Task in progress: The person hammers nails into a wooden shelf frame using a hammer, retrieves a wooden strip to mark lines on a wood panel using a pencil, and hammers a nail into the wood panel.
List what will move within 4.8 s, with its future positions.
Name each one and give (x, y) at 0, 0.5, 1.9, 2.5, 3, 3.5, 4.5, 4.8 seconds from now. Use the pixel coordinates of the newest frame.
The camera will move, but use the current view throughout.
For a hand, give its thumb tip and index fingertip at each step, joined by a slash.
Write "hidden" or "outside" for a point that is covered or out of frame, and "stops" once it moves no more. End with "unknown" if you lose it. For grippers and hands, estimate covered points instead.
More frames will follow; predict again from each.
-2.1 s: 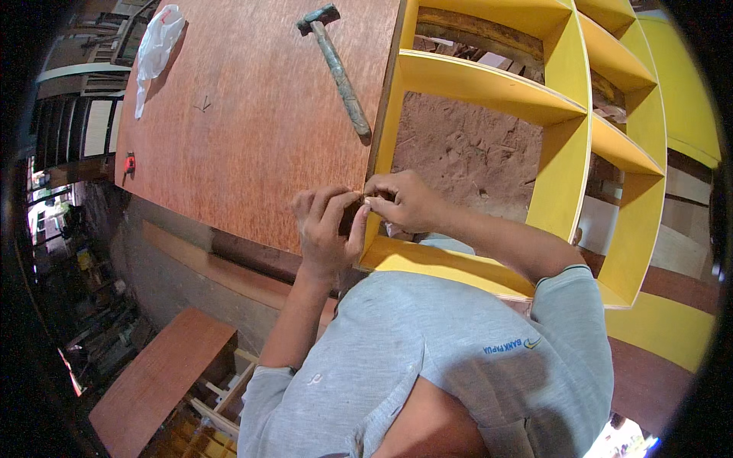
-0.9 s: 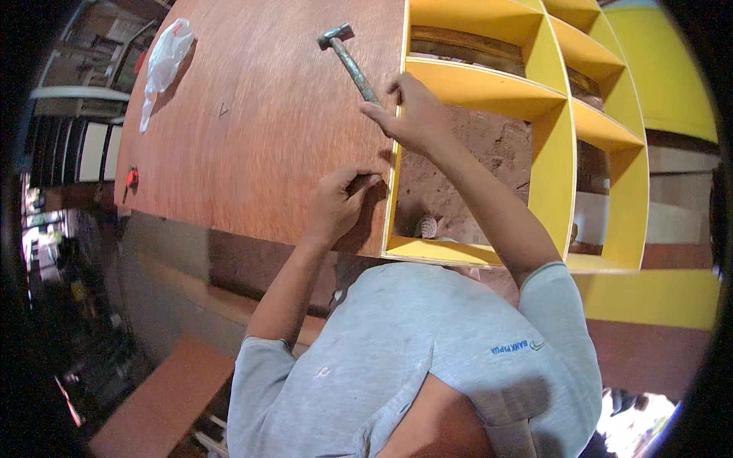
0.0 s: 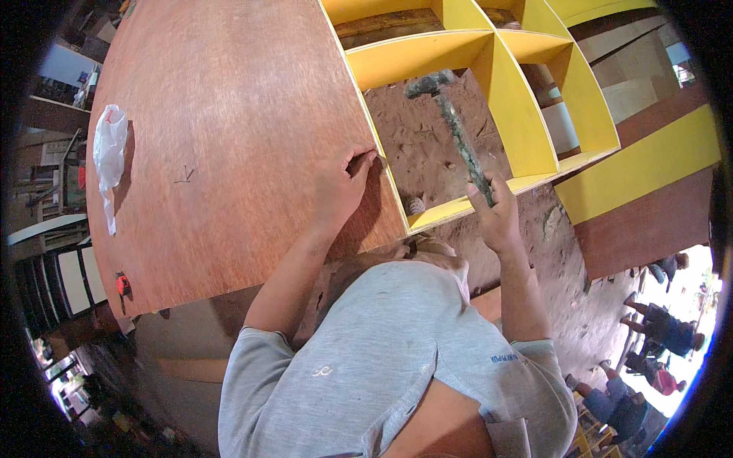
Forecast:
hammer with worn green handle: (454, 126) (423, 159) (436, 167) (433, 165) (457, 164) (444, 159) (411, 174) (470, 140)
left hand: (372, 158)/(371, 150) (375, 161)/(371, 145) (362, 160)/(362, 130) (362, 160)/(362, 131) (379, 160)/(375, 154) (380, 171)/(368, 134) (368, 175)/(344, 121) (200, 171)/(195, 163)
right hand: (470, 187)/(475, 179) (460, 200)/(467, 181) (470, 210)/(475, 181) (462, 214)/(466, 189) (478, 209)/(484, 185) (468, 203)/(473, 181) (444, 213)/(443, 189) (483, 186)/(491, 170)

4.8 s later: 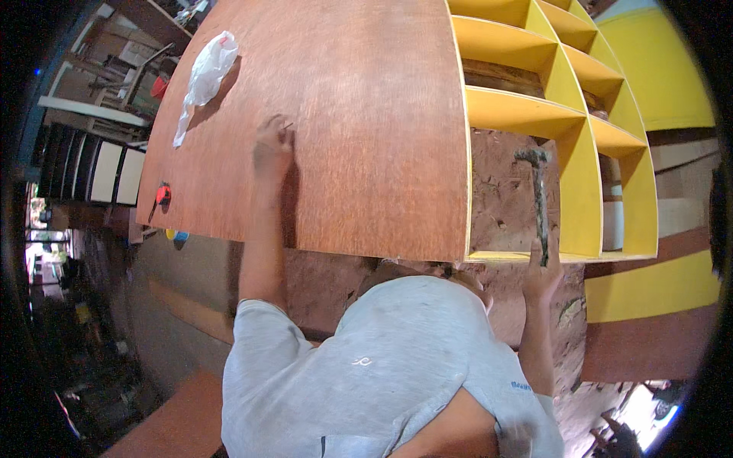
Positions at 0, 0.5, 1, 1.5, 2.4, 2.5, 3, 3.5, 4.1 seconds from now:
hammer with worn green handle: (538, 197) (530, 188) (481, 119) (499, 113) (497, 111) (492, 111) (498, 104) (488, 106) (489, 99)
small metal nail: hidden hidden (426, 81) (451, 94) (450, 96) (450, 96) (449, 97) (454, 100) (453, 101)
left hand: (287, 130)/(285, 121) (280, 124)/(278, 119) (423, 88)/(422, 81) (448, 97)/(447, 91) (464, 104)/(471, 90) (451, 100)/(456, 92) (446, 100)/(443, 94) (453, 102)/(445, 85) (451, 106)/(445, 84)
right hand: (534, 241)/(543, 231) (528, 230)/(537, 220) (497, 158)/(502, 134) (512, 153)/(517, 134) (531, 149)/(526, 125) (521, 147)/(518, 123) (522, 144)/(524, 118) (517, 142)/(516, 116) (518, 138)/(518, 108)

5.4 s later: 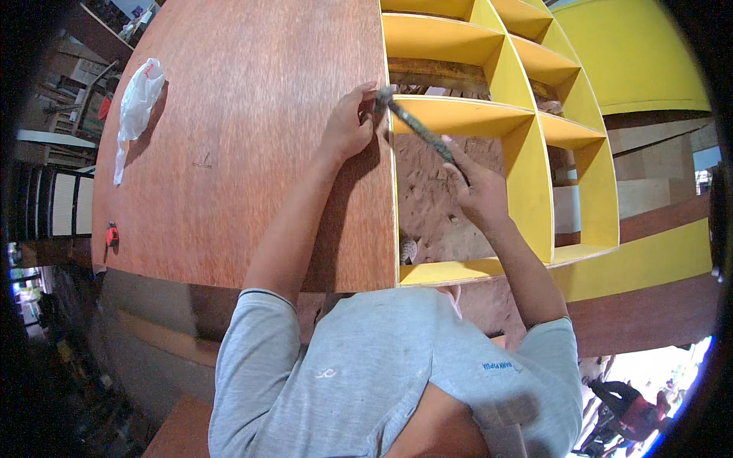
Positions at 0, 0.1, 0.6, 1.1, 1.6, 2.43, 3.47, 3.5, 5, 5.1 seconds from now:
hammer with worn green handle: (418, 128) (440, 115) (436, 126) (470, 136) (456, 134) (452, 138) (455, 138) (454, 140) (422, 105) (434, 87)
small metal nail: hidden hidden hidden hidden hidden (368, 57) (380, 68) (379, 76) (384, 95) (386, 91)
left hand: (369, 114)/(374, 84) (368, 110)/(375, 82) (378, 126)/(373, 90) (333, 149)/(327, 128) (216, 159)/(213, 154) (360, 63)/(365, 56) (376, 72)/(375, 67) (374, 76)/(374, 71) (381, 97)/(378, 75) (378, 93)/(378, 70)
right hand: (445, 169)/(447, 137) (456, 164)/(466, 132) (455, 170)/(458, 143) (477, 176)/(483, 155) (469, 174)/(480, 151) (466, 181)/(474, 159) (466, 179)/(475, 159) (466, 180)/(474, 160) (446, 149)/(450, 119) (452, 134)/(462, 104)

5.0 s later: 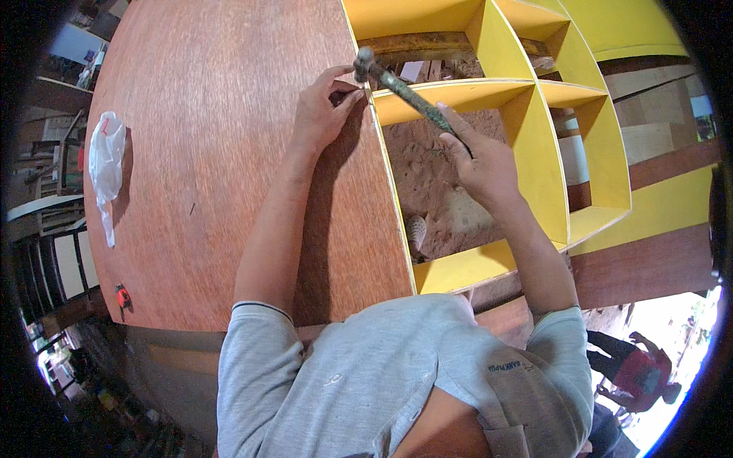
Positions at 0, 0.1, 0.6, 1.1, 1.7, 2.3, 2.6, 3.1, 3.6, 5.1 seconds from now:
hammer with worn green handle: (409, 96) (420, 76) (398, 102) (404, 92) (399, 106) (410, 111) (397, 107) (381, 46) (410, 36) (375, 23)
small metal nail: hidden hidden hidden hidden hidden hidden hidden (272, 86) (344, 25) (342, 33)
left hand: (359, 93)/(350, 68) (355, 89)/(349, 63) (335, 88)/(345, 61) (335, 88)/(344, 61) (339, 87)/(346, 59) (245, 154)/(236, 138) (197, 202)/(194, 201) (272, 93)/(268, 77) (340, 27)/(337, 23) (336, 33)/(322, 17)
right hand: (445, 144)/(444, 108) (452, 131)/(457, 92) (432, 149)/(431, 116) (438, 144)/(437, 103) (439, 157)/(432, 121) (438, 157)/(438, 124) (431, 147)/(428, 117) (406, 82)/(403, 57) (431, 76)/(434, 51) (418, 50)/(401, 26)

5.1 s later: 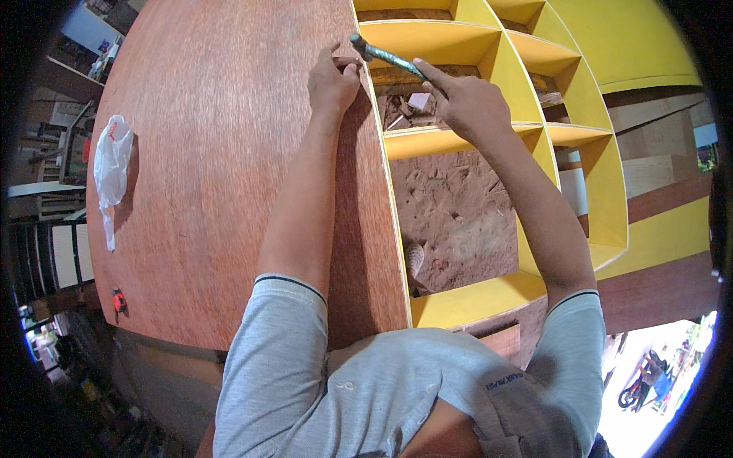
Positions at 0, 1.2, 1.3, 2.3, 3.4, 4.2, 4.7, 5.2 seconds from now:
hammer with worn green handle: (392, 60) (380, 51) (397, 28) (422, 36) (387, 69) (409, 77) (368, 28) (405, 22)
left hand: (352, 64)/(339, 46) (343, 62)/(334, 43) (347, 61)/(339, 43) (346, 60)/(339, 43) (339, 63)/(334, 45) (186, 229)/(183, 218) (185, 211)/(180, 207) (333, 22)/(330, 18)
right hand: (432, 92)/(417, 65) (419, 85)/(406, 56) (424, 71)/(419, 38) (434, 84)/(436, 51) (414, 107)/(411, 77) (435, 122)/(435, 91) (394, 66)/(395, 47) (413, 61)/(422, 43)

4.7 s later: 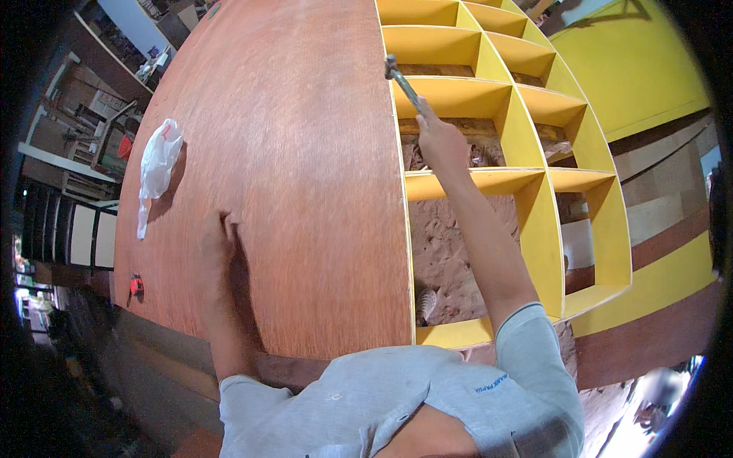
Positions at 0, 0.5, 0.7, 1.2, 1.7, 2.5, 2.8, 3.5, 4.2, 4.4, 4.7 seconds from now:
hammer with worn green handle: (404, 86) (434, 83) (444, 83) (431, 88) (431, 83) (406, 66) (404, 66) (397, 56) (423, 54) (400, 56) (401, 73)
left hand: (228, 217)/(224, 213) (376, 77)/(374, 73) (385, 73)/(383, 68) (384, 71)/(383, 68) (387, 70)/(387, 66) (390, 68)/(380, 58) (391, 70)/(382, 59) (379, 68)/(373, 64) stops
right hand: (423, 120)/(425, 104) (439, 117)/(447, 101) (446, 115)/(455, 102) (436, 120)/(445, 103) (438, 114)/(443, 97) (422, 86)/(420, 69) (421, 87)/(418, 70) (417, 83)/(412, 64) (426, 81)/(425, 64) (419, 86)/(418, 68) (416, 93)/(413, 76)

